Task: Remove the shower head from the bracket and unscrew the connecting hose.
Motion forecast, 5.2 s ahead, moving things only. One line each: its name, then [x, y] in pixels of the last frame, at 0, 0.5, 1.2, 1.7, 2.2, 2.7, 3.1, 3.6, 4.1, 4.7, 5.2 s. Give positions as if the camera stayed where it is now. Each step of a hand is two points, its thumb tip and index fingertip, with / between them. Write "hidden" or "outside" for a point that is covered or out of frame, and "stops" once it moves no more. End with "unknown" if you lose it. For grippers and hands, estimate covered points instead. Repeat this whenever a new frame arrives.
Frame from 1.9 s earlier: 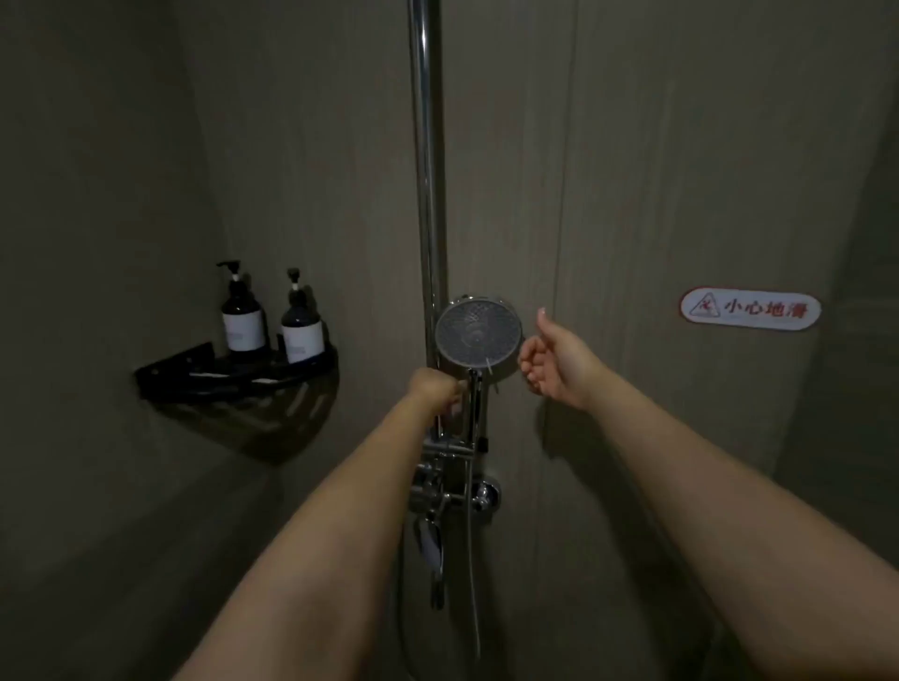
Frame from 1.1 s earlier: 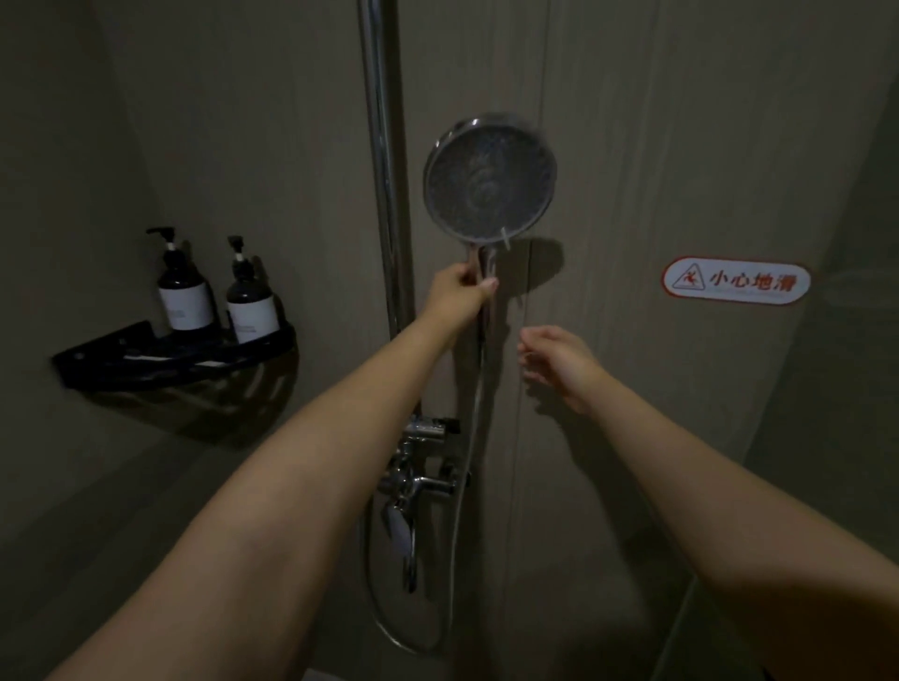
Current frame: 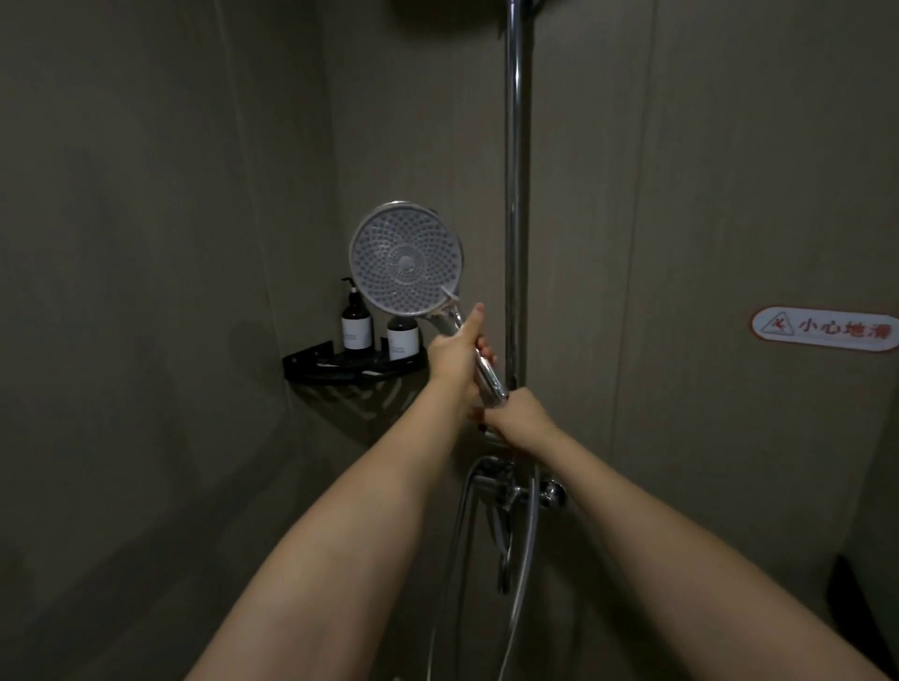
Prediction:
round chrome shower head: [416, 277] [387, 286] [400, 291] [378, 304] [378, 308] [371, 313] [362, 318] [365, 321] stops
flexible metal shower hose: [523, 583] [529, 586] [508, 602] [538, 607] [526, 605] [511, 606] [529, 610] [513, 614] [513, 617] [520, 620] [514, 625]
left hand: [487, 309]/[481, 330] [457, 311]/[453, 336] [471, 319]/[469, 338] [448, 321]/[450, 341] [444, 325]/[445, 342] [441, 325]/[444, 341] [430, 331]/[434, 347] [436, 331]/[440, 347] stops
right hand: [470, 412]/[480, 419] [480, 400]/[462, 414] [488, 425]/[475, 432] [480, 428]/[470, 438] [475, 425]/[472, 436] [477, 417]/[472, 427] [474, 414]/[459, 429] [478, 421]/[477, 431] [472, 420]/[464, 432] [473, 428]/[474, 441] [475, 430]/[475, 444]

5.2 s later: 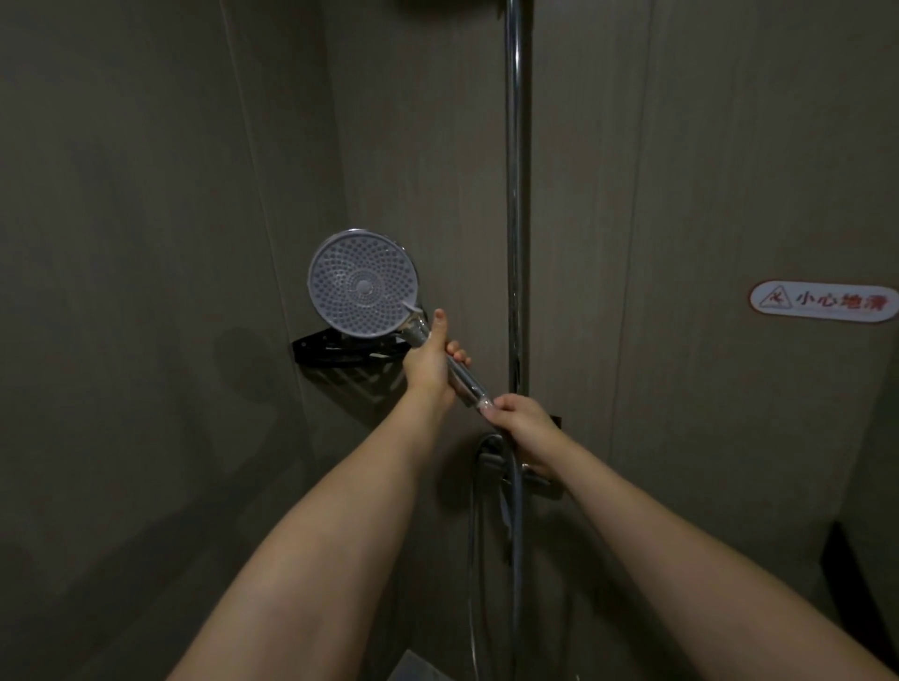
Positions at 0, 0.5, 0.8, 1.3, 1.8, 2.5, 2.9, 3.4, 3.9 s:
round chrome shower head: [377, 300] [380, 304] [381, 306] [380, 305] [374, 307] [377, 310] [385, 292] [399, 263] [437, 266]
flexible metal shower hose: [517, 583] [533, 585] [523, 587] [520, 591] [531, 595] [537, 597] [553, 588] [558, 551] [572, 575]
left hand: [446, 312]/[449, 331] [449, 315]/[453, 334] [449, 316]/[453, 335] [449, 315]/[449, 339] [444, 316]/[449, 336] [449, 318]/[453, 334] [455, 309]/[454, 329] [466, 304]/[453, 319] [475, 334]/[464, 347]
right hand: [479, 404]/[479, 417] [481, 403]/[474, 422] [479, 404]/[474, 420] [479, 407]/[472, 427] [484, 404]/[470, 419] [486, 408]/[478, 430] [523, 386]/[517, 411] [552, 322]/[544, 347] [552, 350]/[544, 373]

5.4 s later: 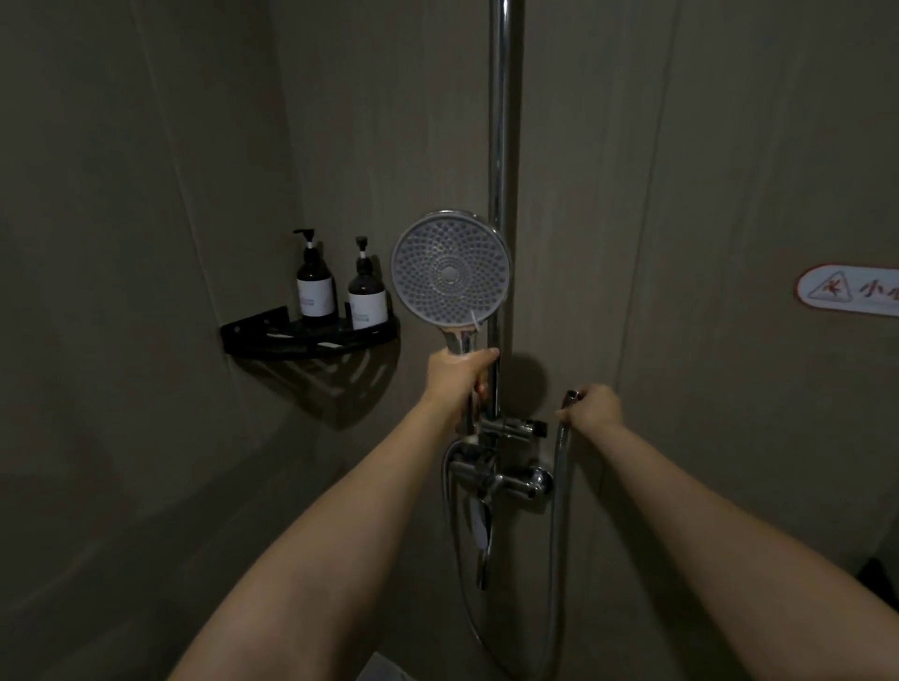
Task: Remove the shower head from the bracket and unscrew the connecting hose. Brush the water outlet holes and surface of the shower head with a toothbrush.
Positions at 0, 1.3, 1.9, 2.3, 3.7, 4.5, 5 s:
round chrome shower head: [454, 291] [452, 288] [378, 249] [225, 222] [305, 375] [300, 371] [284, 372]
flexible metal shower hose: [555, 576] [490, 544] [444, 530] stops
white toothbrush: [279, 336] [279, 336] [279, 336] hidden [337, 318] [281, 368] [338, 297]
left hand: [494, 353]/[481, 371] [487, 345]/[473, 348] [422, 303]/[407, 312] [281, 275]/[269, 286] [347, 424]/[325, 437] [324, 439]/[316, 446] [300, 440]/[292, 444]
right hand: [557, 415]/[570, 407] [523, 419]/[530, 422] [423, 406]/[436, 409] [308, 301]/[318, 298] [356, 334]/[353, 347] [311, 349]/[313, 362] [351, 320]/[351, 333]

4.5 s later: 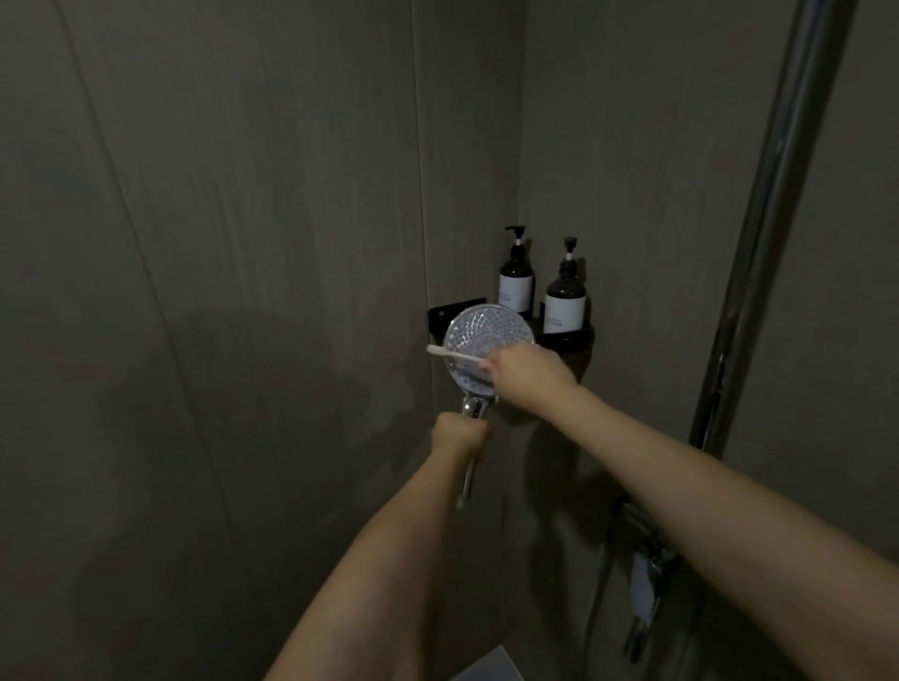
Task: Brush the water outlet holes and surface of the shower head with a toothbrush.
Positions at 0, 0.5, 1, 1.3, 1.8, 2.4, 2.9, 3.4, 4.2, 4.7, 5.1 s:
round chrome shower head: [485, 364] [471, 361] [470, 361] [468, 362] [472, 362] [461, 364] [457, 365] [453, 366] [459, 366] stops
white toothbrush: [468, 358] [534, 299] [471, 358] [468, 363] [530, 316] [526, 333] [545, 339] [554, 333] [484, 388] [482, 379] [470, 320]
left hand: [493, 434]/[485, 438] [471, 428]/[464, 429] [472, 426]/[467, 432] [474, 428]/[466, 434] [474, 429]/[469, 434] [473, 428]/[468, 433] [467, 432]/[459, 438] [463, 433]/[455, 438] [466, 436]/[461, 442] [462, 436]/[458, 441] [458, 436]/[450, 442]
right hand: [497, 346]/[497, 358] [543, 324]/[540, 336] [499, 353]/[498, 366] [502, 354]/[499, 364] [541, 340]/[535, 348] [542, 348]/[538, 359] [553, 358]/[552, 376] [565, 349]/[566, 374] [507, 371]/[512, 400] [497, 363]/[508, 387] [485, 333]/[493, 362]

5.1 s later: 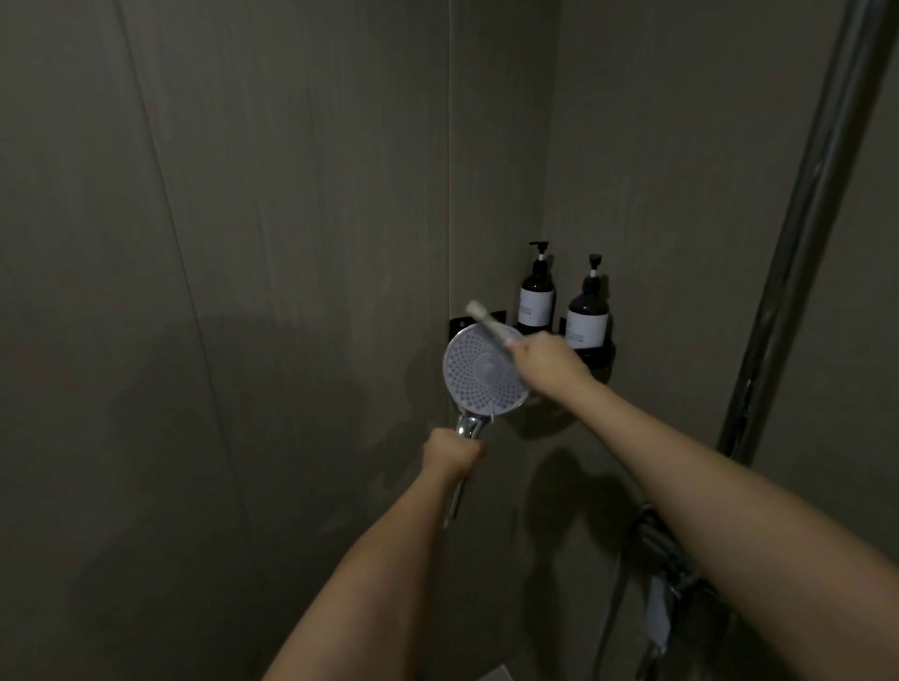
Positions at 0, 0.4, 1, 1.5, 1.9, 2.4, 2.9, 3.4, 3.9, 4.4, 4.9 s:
round chrome shower head: [483, 382] [486, 380] [488, 377] [486, 375] [475, 359] [475, 340] [478, 341] [490, 344] [484, 336] [468, 325] [469, 324]
white toothbrush: [497, 331] [493, 379] [510, 379] [518, 381] [540, 358] [514, 370] [524, 356] [528, 323] [511, 373] [514, 367] [519, 375]
left hand: [477, 446]/[468, 452] [483, 447]/[474, 452] [488, 443]/[482, 449] [491, 445]/[486, 451] [467, 382]/[492, 425] [446, 363]/[500, 405] [448, 361]/[495, 408] [459, 362]/[501, 412] [448, 357]/[504, 403] [438, 348]/[492, 390] [440, 345]/[494, 383]
right hand: [510, 345]/[516, 374] [508, 370]/[520, 400] [524, 381]/[526, 409] [531, 388]/[546, 416] [554, 365]/[555, 397] [527, 373]/[536, 395] [536, 361]/[545, 384] [544, 339]/[542, 362] [521, 372]/[545, 402] [522, 372]/[537, 401] [532, 379]/[546, 408]

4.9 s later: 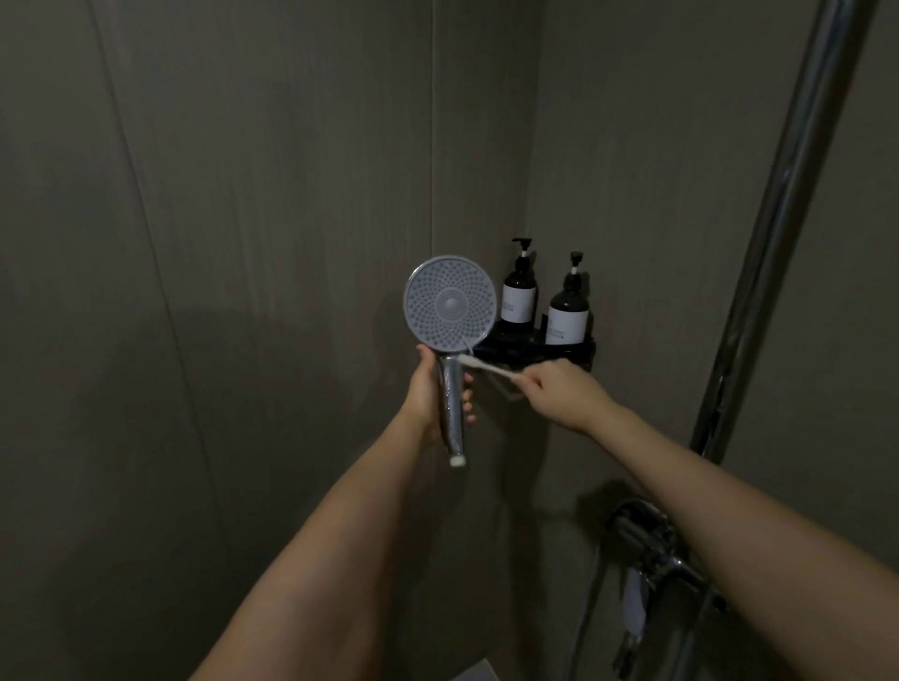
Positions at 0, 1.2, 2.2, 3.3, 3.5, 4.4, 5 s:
round chrome shower head: [449, 320] [462, 313] [432, 316] [430, 335] [428, 361] [543, 523] [549, 511]
white toothbrush: [499, 371] [494, 422] [479, 462] [537, 459] [533, 433] [582, 627] [613, 598]
left hand: [420, 341]/[474, 379] [433, 338]/[478, 377] [420, 345]/[456, 381] [422, 364]/[455, 398] [439, 388]/[463, 421] [579, 586]/[576, 577] [608, 566]/[603, 556]
right hand: [511, 375]/[525, 404] [508, 418]/[526, 438] [491, 452]/[505, 459] [542, 452]/[561, 453] [548, 439]/[552, 457] [572, 596]/[579, 616] [655, 524]/[650, 518]

